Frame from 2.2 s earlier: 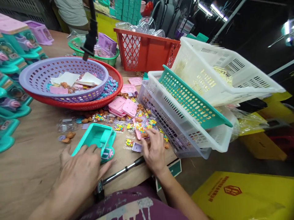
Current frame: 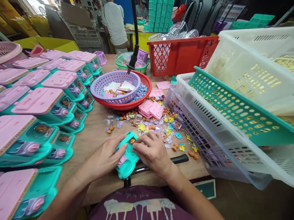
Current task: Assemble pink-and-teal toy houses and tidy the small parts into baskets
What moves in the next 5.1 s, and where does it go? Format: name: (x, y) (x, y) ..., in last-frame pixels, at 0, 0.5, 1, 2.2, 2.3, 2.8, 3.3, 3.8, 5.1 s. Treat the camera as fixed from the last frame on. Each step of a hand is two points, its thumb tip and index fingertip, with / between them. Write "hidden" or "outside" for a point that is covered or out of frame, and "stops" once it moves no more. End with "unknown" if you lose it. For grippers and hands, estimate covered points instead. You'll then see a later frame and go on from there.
teal toy house body: (127, 156) (126, 154) (129, 154) (134, 155) stops
small brown toy figure: (133, 141) (134, 145) (136, 149) (138, 150) (138, 151) (139, 151) (136, 148) (136, 148) (133, 149)
clear plastic window cover: hidden hidden hidden hidden hidden hidden (154, 140) (154, 139) (144, 140)
left hand: (129, 143)/(132, 140) (134, 140)/(130, 143) (137, 143)/(134, 139) (139, 142)/(134, 147) (139, 142)/(134, 147) (140, 143)/(134, 148) (138, 147)/(138, 144) (138, 148)/(136, 146) (135, 148)/(133, 148)
right hand: (133, 148)/(134, 149) (132, 154)/(131, 150) (161, 136)/(157, 131) (167, 126)/(164, 124) (168, 126)/(165, 120) (160, 138)/(156, 128) (158, 138)/(153, 133) (155, 145)/(152, 134) (146, 140)/(144, 136)

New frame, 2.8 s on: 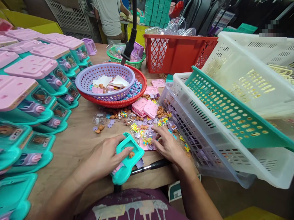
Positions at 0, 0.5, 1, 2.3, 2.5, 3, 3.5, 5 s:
teal toy house body: (127, 158) (127, 159) (128, 159) (127, 159) (127, 160) (122, 164) (118, 168) (148, 184)
small brown toy figure: (131, 155) (129, 152) (128, 151) (125, 152) (127, 152) (124, 155) (122, 166) hidden
clear plastic window cover: hidden (148, 142) (148, 142) (137, 142) (137, 144) (137, 150) (125, 164) hidden
left hand: (133, 146)/(127, 151) (131, 151)/(131, 147) (130, 151)/(128, 149) (127, 151)/(125, 151) (127, 151)/(125, 151) (134, 166)/(127, 154) (124, 183)/(126, 151) unknown
right hand: (154, 139)/(151, 129) (153, 140)/(147, 134) (149, 148)/(146, 136) (140, 143)/(137, 138) (139, 144)/(137, 140) (136, 160)/(132, 138) (120, 175)/(117, 144) (199, 124)/(189, 122)

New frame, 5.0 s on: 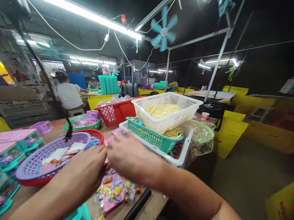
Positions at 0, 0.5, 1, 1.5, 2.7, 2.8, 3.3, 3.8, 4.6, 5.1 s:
bunch of pale yellow plastic frames: hidden hidden hidden (156, 93) (166, 106) (166, 106) (166, 105) (166, 99) (177, 102) (171, 127)
right hand: (110, 156)/(112, 157) (163, 108)/(153, 105) (158, 101)/(160, 102) (161, 91)/(161, 94) (170, 102)/(172, 102) (172, 103)/(174, 103) (175, 98)/(173, 99) (171, 95)/(173, 94) (184, 100)/(183, 105) (174, 135)/(172, 134)

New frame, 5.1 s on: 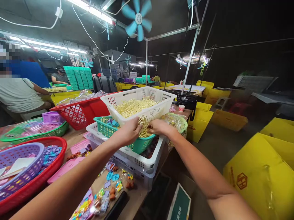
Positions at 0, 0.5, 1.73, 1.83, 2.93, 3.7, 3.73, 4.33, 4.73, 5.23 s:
bunch of pale yellow plastic frames: (145, 124) (149, 122) outside outside hidden outside outside outside hidden outside
left hand: (143, 124)/(141, 127) (145, 126)/(142, 130) outside unknown
right hand: (149, 131)/(148, 130) (158, 118)/(156, 119) outside outside unknown

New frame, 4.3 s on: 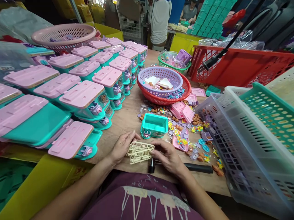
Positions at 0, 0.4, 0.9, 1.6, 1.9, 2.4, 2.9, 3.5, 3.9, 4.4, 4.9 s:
bunch of pale yellow plastic frames: (140, 152) (136, 156) (140, 144) (144, 145) (144, 146) (178, 77) (179, 74) (180, 65) (183, 75) (193, 109) (198, 115)
left hand: (137, 132)/(139, 140) (133, 129)/(138, 137) (131, 136)/(137, 136) (138, 139)/(144, 141) (139, 143)/(146, 143) (174, 71)/(171, 79) (168, 85)/(165, 83) (177, 77)/(176, 77) (180, 64)/(177, 75) (186, 101)/(185, 108) (168, 122)/(172, 123)
right hand: (152, 151)/(149, 145) (147, 155)/(144, 141) (146, 146)/(144, 142) (146, 150)/(143, 143) (147, 149)/(146, 149) (183, 84)/(182, 84) (181, 76)/(181, 77) (181, 59)/(183, 66) (185, 75)/(182, 77) (198, 112)/(194, 109) (201, 117)/(200, 112)

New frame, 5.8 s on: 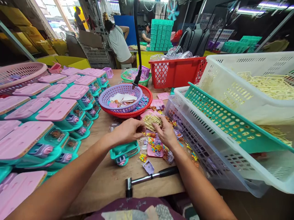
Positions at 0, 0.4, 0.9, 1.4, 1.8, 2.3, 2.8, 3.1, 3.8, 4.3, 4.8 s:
teal toy house body: (124, 151) (124, 151) (125, 148) (125, 148) (125, 147) (125, 148) (124, 148) (124, 147) (127, 145) (123, 147) (124, 158)
bunch of pale yellow plastic frames: (152, 122) (119, 137) (122, 141) (121, 140) (123, 141) (122, 143) (121, 143) (121, 143) (125, 142) hidden hidden
pink toy house lid: (156, 119) (156, 119) (156, 119) (156, 119) (156, 119) (156, 119) (156, 119) (156, 119) (147, 118) (126, 138) (121, 147)
left hand: (143, 135)/(143, 134) (116, 144)/(118, 142) (118, 146)/(118, 148) (117, 145)/(115, 144) (118, 144)/(118, 140) (119, 144)/(120, 142) (117, 142)/(114, 140) (121, 143)/(119, 136) (122, 141)/(121, 137) (119, 145)/(116, 125) (121, 154)/(126, 133)
right hand: (153, 123)/(152, 119) (126, 138)/(121, 133) (128, 143)/(121, 133) (128, 141)/(127, 139) (129, 141)/(126, 137) (126, 135)/(129, 136) (128, 137)/(130, 136) (125, 145)/(125, 141) (157, 120)/(156, 115) (138, 130)/(136, 130) (127, 157)/(127, 139)

